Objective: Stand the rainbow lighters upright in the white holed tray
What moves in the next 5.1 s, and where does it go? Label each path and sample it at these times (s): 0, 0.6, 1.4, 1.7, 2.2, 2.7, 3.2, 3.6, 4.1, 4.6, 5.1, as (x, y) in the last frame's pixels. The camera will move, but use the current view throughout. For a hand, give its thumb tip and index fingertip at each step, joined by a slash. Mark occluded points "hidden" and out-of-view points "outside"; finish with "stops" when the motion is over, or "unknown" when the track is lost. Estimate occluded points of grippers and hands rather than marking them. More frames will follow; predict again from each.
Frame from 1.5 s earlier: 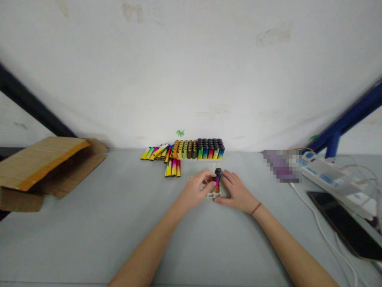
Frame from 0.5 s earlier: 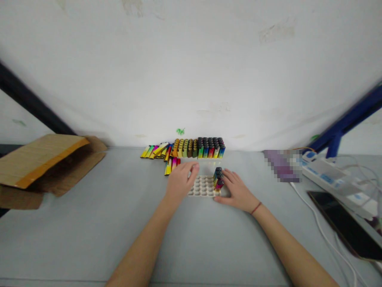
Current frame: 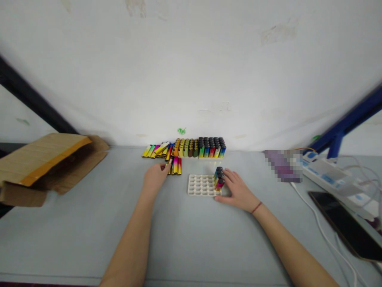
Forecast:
white and yellow lighter: (167, 167) (146, 154) (167, 161) (175, 165) (184, 170) (181, 168) (179, 168) (213, 183) (217, 187) (219, 187) (220, 188)
left hand: (169, 164)/(167, 168) (146, 157)/(147, 154) (162, 149)/(169, 156) (168, 149)/(177, 168) (184, 161)/(185, 174) (176, 157)/(182, 172) (177, 158)/(182, 170) (218, 182)/(217, 182) (222, 190)/(224, 185) (221, 191)/(221, 187) (196, 168)/(198, 168)

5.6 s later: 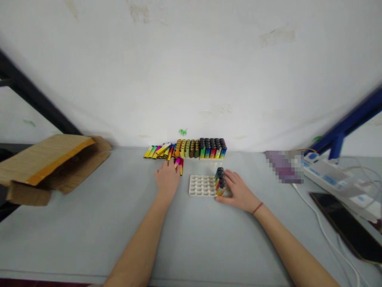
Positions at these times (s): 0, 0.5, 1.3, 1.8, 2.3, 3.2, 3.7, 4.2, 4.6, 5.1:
magenta and yellow lighter: (177, 162) (182, 162) hidden hidden (186, 170) (209, 174) (212, 172) stops
blue and yellow lighter: (169, 168) (169, 168) (169, 168) (169, 168) (169, 168) (169, 168) (169, 168) (168, 167) (160, 168) (176, 160)
left hand: (178, 165)/(175, 160) (187, 162)/(185, 162) unknown

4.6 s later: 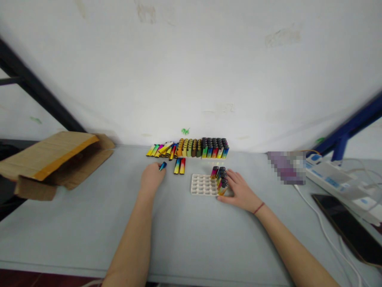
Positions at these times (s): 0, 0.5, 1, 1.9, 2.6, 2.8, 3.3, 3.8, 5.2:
blue and yellow lighter: (162, 167) (178, 158) (188, 166) (191, 168) (187, 166) (194, 164) (211, 175) (214, 176) (214, 176)
left hand: (163, 167)/(161, 166) (183, 152)/(182, 155) (186, 155)/(192, 169) (187, 156)/(194, 171) (182, 156)/(190, 168) (197, 162)/(199, 162) (214, 176)/(215, 172) (215, 178)/(216, 171) (175, 170)/(172, 170)

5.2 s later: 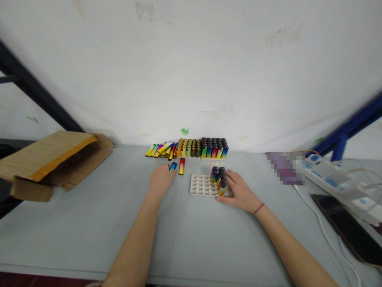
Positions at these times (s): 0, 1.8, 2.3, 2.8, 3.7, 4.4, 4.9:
blue and yellow lighter: (173, 167) (188, 168) (190, 166) (191, 165) (213, 178) stops
left hand: (174, 170)/(171, 170) (182, 156)/(189, 171) unknown

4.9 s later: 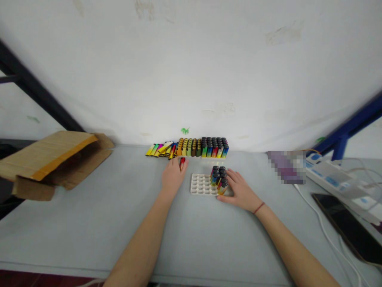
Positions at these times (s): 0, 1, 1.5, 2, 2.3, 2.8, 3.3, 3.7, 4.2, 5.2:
red and yellow lighter: (182, 163) (182, 165) (184, 167) (184, 166) (183, 166) (184, 166) (204, 170) (212, 178) (216, 181) (215, 182)
left hand: (186, 161)/(181, 158) (178, 152)/(187, 163) (182, 155)/(183, 171) (182, 159)/(184, 170) (178, 157)/(184, 171) (180, 161)/(184, 169) (208, 170)/(209, 168) (216, 180)/(218, 176) (216, 184)/(219, 179) (170, 155)/(169, 154)

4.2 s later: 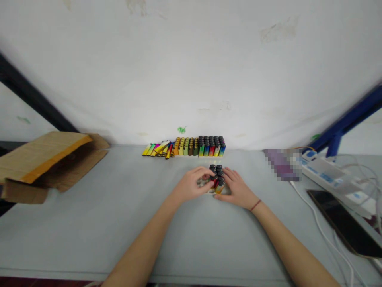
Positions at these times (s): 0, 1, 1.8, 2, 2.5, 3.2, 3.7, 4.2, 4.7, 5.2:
red and yellow lighter: (169, 151) (168, 151) (178, 161) (179, 160) (181, 165) (181, 166) (183, 167) (192, 165) (205, 179) (209, 183)
left hand: (213, 182)/(216, 178) (167, 155)/(166, 154) (189, 161)/(183, 159) (185, 152)/(182, 158) (179, 151)/(185, 161) (179, 161)/(183, 169) (181, 156)/(185, 171) (191, 159)/(195, 167) (212, 183)/(213, 180) (213, 188)/(213, 182)

